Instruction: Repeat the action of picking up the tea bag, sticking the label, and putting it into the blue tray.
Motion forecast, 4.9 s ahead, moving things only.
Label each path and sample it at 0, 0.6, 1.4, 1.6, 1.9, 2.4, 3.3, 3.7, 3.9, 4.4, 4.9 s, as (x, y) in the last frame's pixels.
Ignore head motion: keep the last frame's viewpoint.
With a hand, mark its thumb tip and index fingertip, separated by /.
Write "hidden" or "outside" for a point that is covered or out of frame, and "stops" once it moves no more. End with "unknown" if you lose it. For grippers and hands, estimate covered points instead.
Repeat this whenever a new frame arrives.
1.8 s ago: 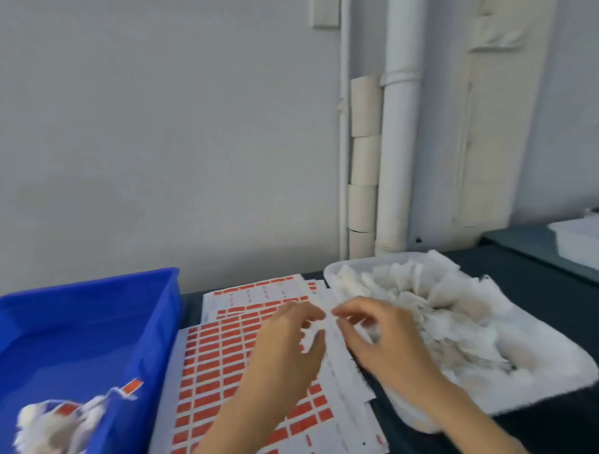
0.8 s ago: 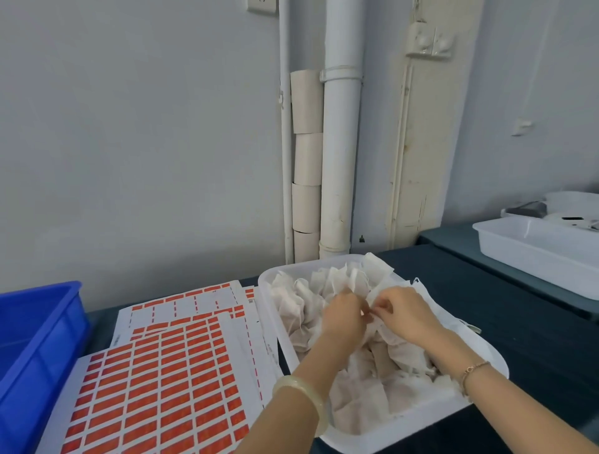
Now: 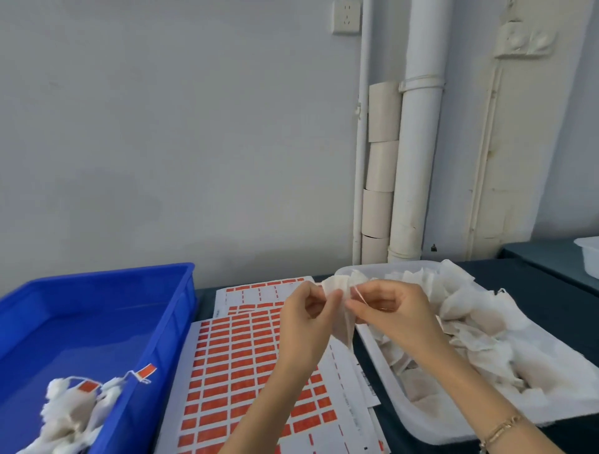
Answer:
white tea bag with string: (341, 307) (264, 352) (265, 403) (239, 388) (255, 381) (255, 393) (258, 414) (255, 413) (258, 409) (265, 403) (273, 409)
left hand: (339, 288)/(333, 300) (264, 324)/(249, 313) (275, 370)/(294, 387) (244, 371)/(264, 358) (274, 386)/(263, 368) (244, 364)/(250, 357) (258, 378)/(259, 382) (261, 381)/(261, 381) (259, 379)/(264, 378) (256, 373)/(275, 365) (268, 380)/(273, 373)
right hand: (348, 299)/(346, 289) (281, 316)/(278, 310) (277, 307)/(281, 299) (280, 344)/(284, 332) (270, 389)/(271, 395) (265, 375)/(270, 355) (263, 387)/(273, 376) (269, 388)/(280, 377) (272, 378)/(272, 381) (270, 383)/(269, 372) (279, 401)/(281, 374)

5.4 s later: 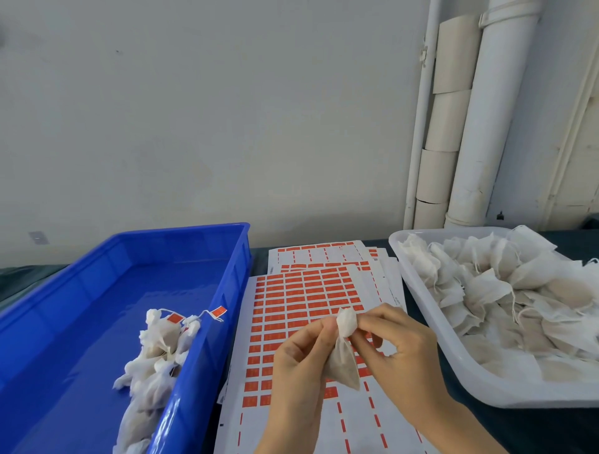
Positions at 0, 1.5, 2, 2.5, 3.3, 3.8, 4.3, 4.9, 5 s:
white tea bag with string: (343, 353) (325, 370) (301, 390) (298, 396) (318, 365) (337, 340) (337, 340) (343, 346) (341, 344)
small red sticker label: hidden hidden (378, 369) (378, 369) (374, 352) (368, 345) stops
left hand: (336, 323)/(349, 317) (338, 320)/(358, 332) (294, 349)/(307, 354) (289, 354)/(301, 358) (338, 349)/(346, 346) (381, 349)/(371, 327) (374, 345)/(369, 331) (378, 352)/(377, 332) (378, 350)/(378, 332)
right hand: (340, 339)/(345, 319) (346, 285)/(349, 285) (389, 357)/(383, 342) (386, 358)/(393, 339) (380, 367)/(375, 362) (383, 346)/(372, 349) (381, 338)/(372, 351) stops

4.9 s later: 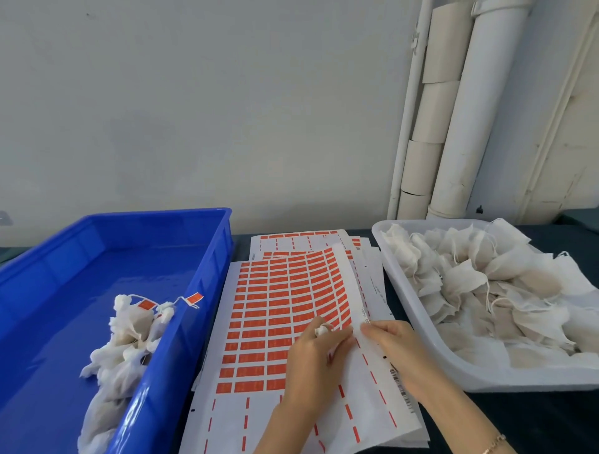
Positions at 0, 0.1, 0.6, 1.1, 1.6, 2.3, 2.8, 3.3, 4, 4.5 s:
white tea bag with string: (322, 333) (320, 332) (325, 333) (316, 324) (308, 324) (282, 318) (280, 341) (263, 339) (277, 363) (274, 360)
small red sticker label: (347, 331) (347, 330) (348, 329) (347, 329) (344, 330) (325, 329) (355, 311) (342, 316) (352, 316) (341, 322)
left hand: (356, 339)/(356, 319) (356, 337)/(357, 320) (355, 340)/(356, 326) (352, 328)/(353, 319) (348, 328)/(347, 322) (321, 314)/(322, 313) (283, 292)/(299, 278) (289, 306)/(291, 296) (324, 351)/(326, 342) (324, 342)/(320, 335)
right hand: (360, 327)/(351, 338) (360, 328)/(349, 337) (359, 324)/(357, 344) (360, 326)/(360, 345) (359, 332)/(353, 343) (335, 331)/(343, 303) (338, 309)/(337, 301) (329, 305)/(312, 329) (344, 315)/(341, 294) (336, 322)/(341, 302)

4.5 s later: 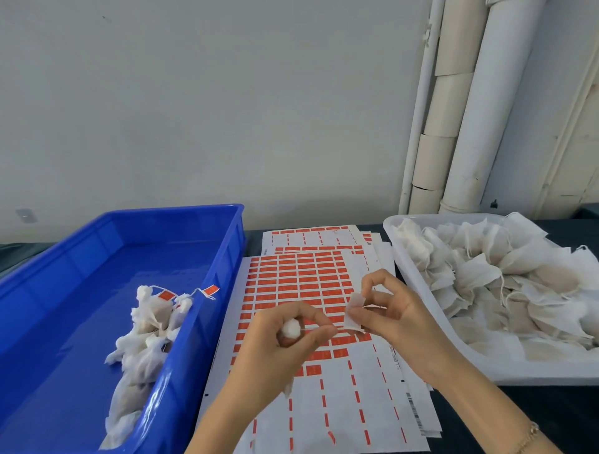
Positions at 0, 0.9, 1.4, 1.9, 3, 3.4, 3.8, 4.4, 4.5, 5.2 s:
white tea bag with string: (289, 347) (275, 343) (277, 346) (282, 340) (278, 347) (279, 349) (279, 350) (280, 354) (280, 354) (283, 369)
small red sticker label: (354, 313) (337, 318) (337, 314) (335, 323) (328, 326) stops
left hand: (338, 331)/(334, 324) (321, 324)/(319, 318) (326, 329)/(322, 321) (333, 327)/(329, 322) (324, 320)/(321, 322) (322, 316)/(320, 324) (322, 320)/(320, 326) (322, 324)/(321, 327) (321, 323)/(320, 326) (318, 314)/(311, 334)
right hand: (349, 312)/(354, 293) (349, 313)/(337, 295) (341, 307)/(340, 292) (336, 311)/(332, 305) (342, 322)/(329, 310) (334, 326)/(332, 324) (323, 324)/(324, 307) (328, 326)/(323, 314) (333, 323)/(327, 309) (336, 326)/(326, 311)

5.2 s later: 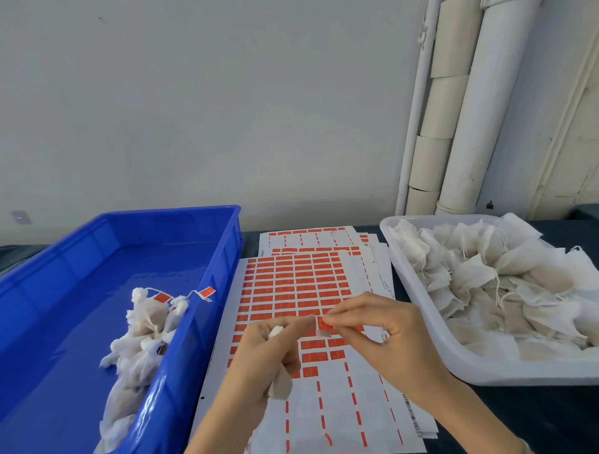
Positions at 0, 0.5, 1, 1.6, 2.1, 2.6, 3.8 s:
white tea bag with string: (279, 371) (282, 372) (287, 367) (303, 351) (237, 391) (125, 287) (166, 315)
small red sticker label: (326, 325) (325, 326) (326, 322) (349, 313) hidden hidden (179, 303)
left hand: (314, 315)/(307, 335) (317, 313)/(306, 343) (324, 313)/(323, 318) (298, 330)/(304, 311) (235, 353)/(233, 341) (115, 264)/(117, 280) (149, 302)/(151, 304)
right hand: (332, 327)/(322, 312) (336, 334)/(321, 318) (327, 315)/(325, 310) (350, 307)/(345, 292) (230, 378)/(224, 368) (124, 272)/(117, 268) (167, 296)/(159, 293)

